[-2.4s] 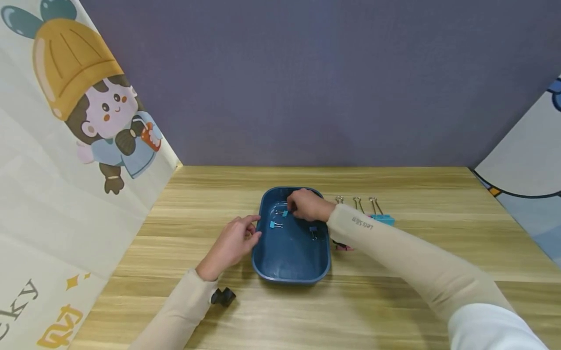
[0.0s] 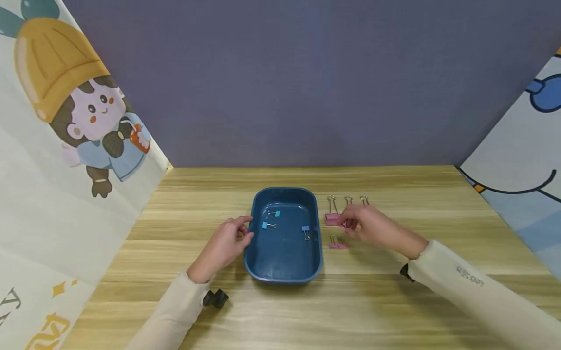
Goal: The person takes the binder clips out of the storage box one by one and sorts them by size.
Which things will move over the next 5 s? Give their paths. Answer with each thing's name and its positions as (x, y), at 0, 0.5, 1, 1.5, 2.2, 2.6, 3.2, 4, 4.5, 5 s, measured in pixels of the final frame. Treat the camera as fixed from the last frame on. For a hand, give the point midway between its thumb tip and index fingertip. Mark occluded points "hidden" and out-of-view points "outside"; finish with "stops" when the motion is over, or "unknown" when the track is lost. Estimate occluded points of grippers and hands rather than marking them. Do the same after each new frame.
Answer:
small pink binder clip: (342, 228) (350, 246) stops
small blue binder clip: (306, 229) (306, 229) (306, 229) (306, 229) (306, 229) (306, 229) hidden hidden (290, 233) (293, 236)
right hand: (345, 230) (356, 250) (358, 252) (357, 249) (336, 228) (300, 224) (302, 227) (294, 230) (294, 229) (298, 236)

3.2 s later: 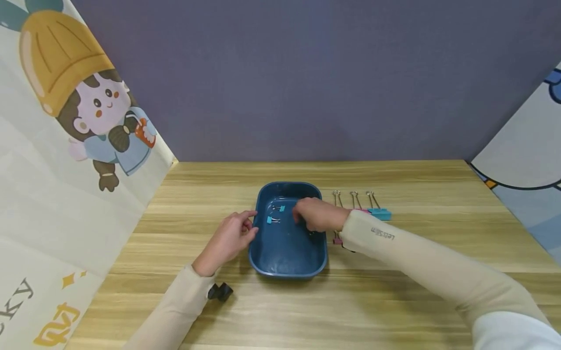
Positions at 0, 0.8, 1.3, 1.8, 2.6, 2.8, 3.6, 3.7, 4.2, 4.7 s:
small blue binder clip: hidden hidden (295, 229) (297, 232) (308, 217) (321, 213) (372, 235) (374, 238) (367, 243) (367, 244)
right hand: (307, 223) (299, 225) (298, 225) (303, 232) (314, 222) (328, 217) (380, 239) (383, 242) (373, 247) (366, 236)

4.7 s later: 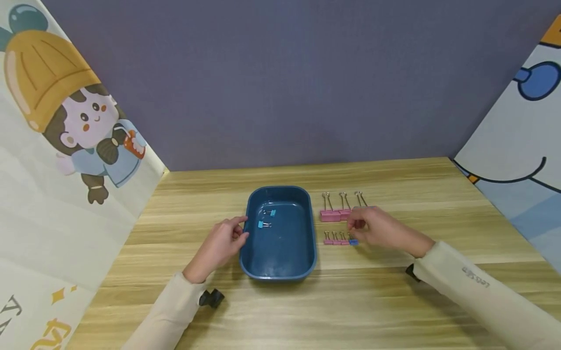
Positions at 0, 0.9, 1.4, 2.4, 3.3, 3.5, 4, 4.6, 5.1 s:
small teal binder clip: (261, 225) (261, 225) (261, 225) (263, 225) (279, 233) (279, 231) (290, 218) (325, 211) (349, 221)
right hand: (353, 234) (289, 220) (271, 221) (266, 234) (281, 235) (280, 234) (294, 220) (331, 215) (356, 225)

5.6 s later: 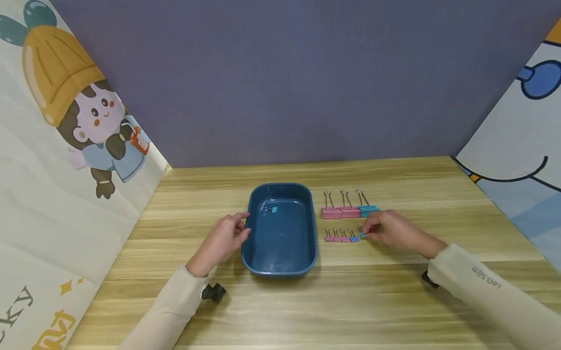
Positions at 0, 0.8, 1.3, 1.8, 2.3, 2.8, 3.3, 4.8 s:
small teal binder clip: (274, 209) (274, 209) (274, 209) (274, 209) (274, 209) (274, 209) (276, 206) (288, 206)
right hand: (370, 239) (367, 233) (337, 226) (309, 217) (277, 214) (274, 209) (274, 209) (291, 208)

